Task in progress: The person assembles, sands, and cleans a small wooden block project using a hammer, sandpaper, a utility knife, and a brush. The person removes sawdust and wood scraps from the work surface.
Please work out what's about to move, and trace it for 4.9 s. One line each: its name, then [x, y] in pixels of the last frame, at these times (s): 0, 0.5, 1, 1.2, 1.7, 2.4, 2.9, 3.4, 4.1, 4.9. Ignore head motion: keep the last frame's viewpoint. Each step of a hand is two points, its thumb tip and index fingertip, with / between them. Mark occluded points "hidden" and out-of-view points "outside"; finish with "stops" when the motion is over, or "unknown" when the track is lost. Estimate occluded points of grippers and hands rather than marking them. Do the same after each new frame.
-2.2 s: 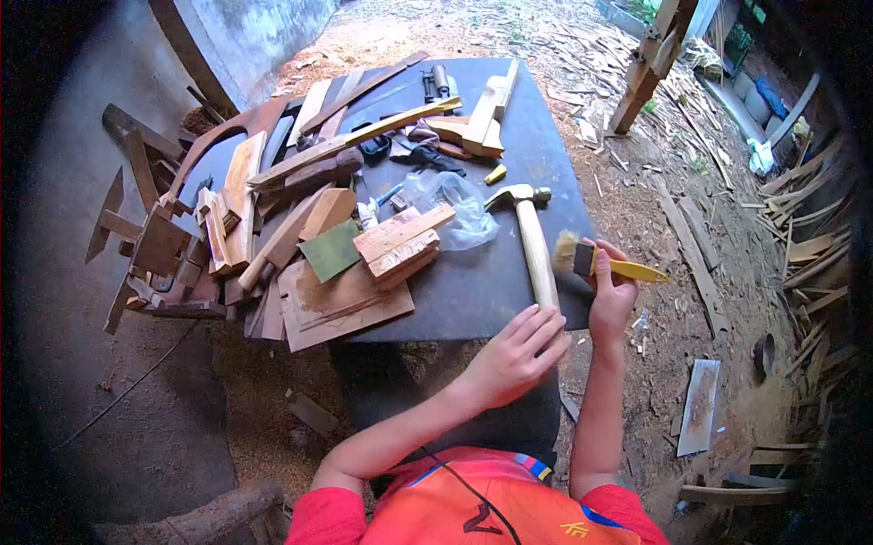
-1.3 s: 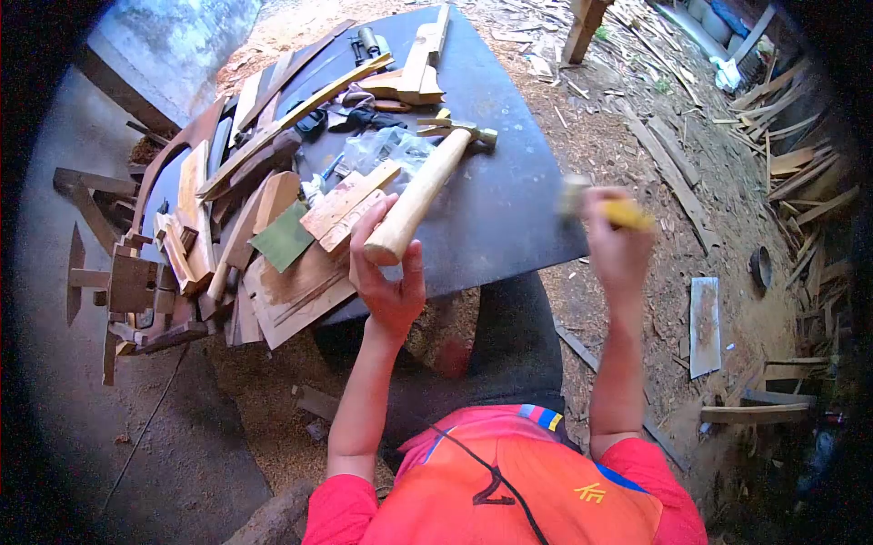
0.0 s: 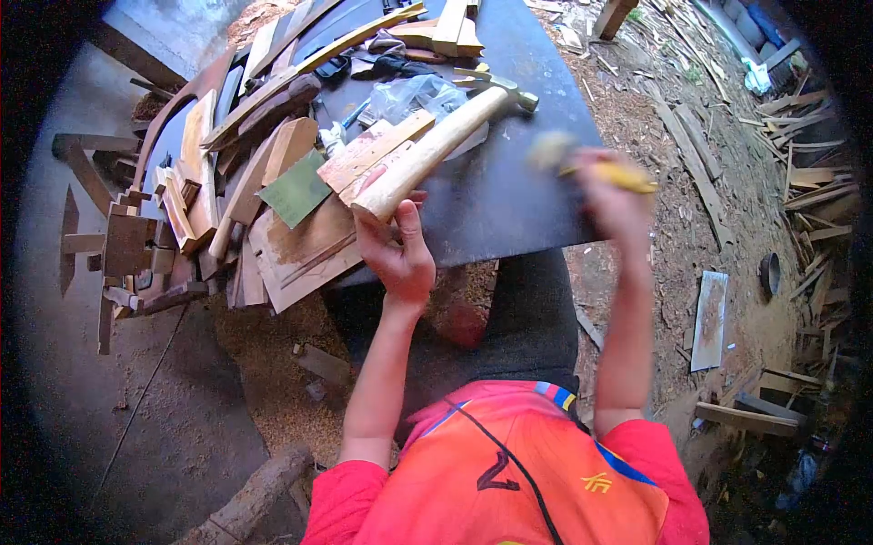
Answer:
claw hammer with wooden handle: [436, 144] [440, 145] [438, 146] [438, 147] [436, 148] [514, 174] [525, 117] [521, 109] [514, 114] [514, 114]
yellow-handled paintbrush: [595, 166] [620, 149] [653, 194] [553, 217] [483, 272] [669, 227] [616, 214] [590, 185] stops
layered wooden block assembly: [371, 161] [371, 161] [371, 161] [371, 161] [371, 161] [371, 161] [371, 161] [371, 161] [371, 161] [452, 199]
left hand: [406, 201]/[383, 175] [406, 201]/[382, 174] [404, 203]/[379, 177] [406, 202]/[381, 176] [397, 202]/[374, 173] [540, 269]/[522, 219] [570, 174]/[553, 124] [535, 166]/[549, 110] [398, 189]/[349, 131] [467, 237]/[421, 182]
right hand: [576, 163]/[577, 161] [609, 143]/[608, 140] [639, 189]/[638, 189] [534, 221]/[535, 215] [493, 266]/[493, 253] [658, 223]/[658, 223] [604, 208]/[607, 198] [600, 202]/[595, 164] [583, 196]/[588, 168] [584, 195]/[587, 172]

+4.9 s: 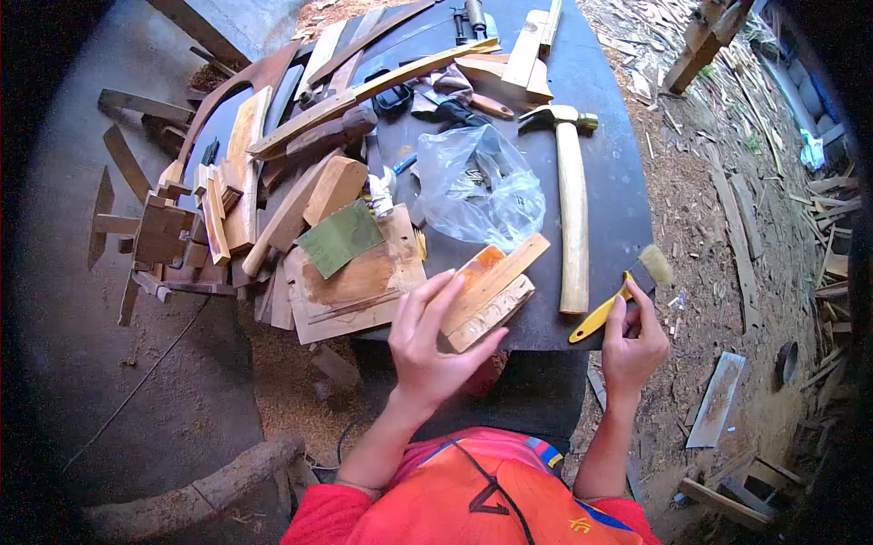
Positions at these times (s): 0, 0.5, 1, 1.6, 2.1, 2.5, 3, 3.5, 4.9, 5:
clear plastic bag: [479, 187] [479, 187] [510, 185] [506, 187] [506, 187] [505, 186] [506, 190] [480, 180] stops
left hand: [495, 329]/[461, 274] [482, 191]/[496, 173] [493, 195]/[508, 178] [491, 192]/[504, 166] [498, 202]/[502, 171] [497, 210]/[500, 176] [500, 176]/[497, 163] [448, 185]/[460, 166] [490, 339]/[446, 269] [487, 338]/[442, 274]
right hand: [619, 302]/[630, 279] [620, 303]/[628, 283] [621, 301]/[625, 289] [621, 302]/[624, 288] [622, 301]/[625, 287] [620, 300]/[624, 288] [621, 302]/[623, 289] [621, 301]/[623, 290] [537, 321]/[560, 280] [523, 317]/[551, 266]

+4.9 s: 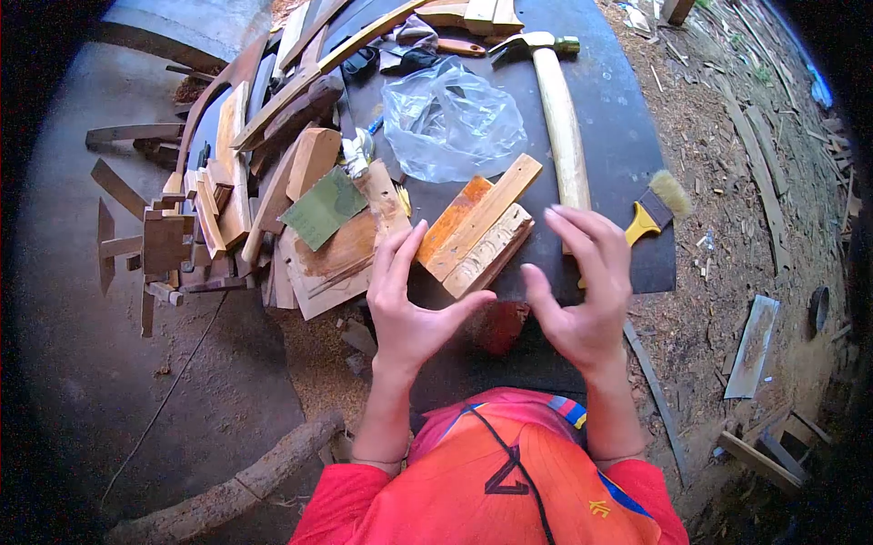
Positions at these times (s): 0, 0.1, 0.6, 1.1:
left hand: [486, 292]/[424, 221] [484, 291]/[421, 227] [481, 285]/[421, 230] [492, 281]/[406, 230]
right hand: [532, 267]/[548, 216] [516, 263]/[535, 200] [517, 265]/[534, 198] [578, 198]/[601, 159]

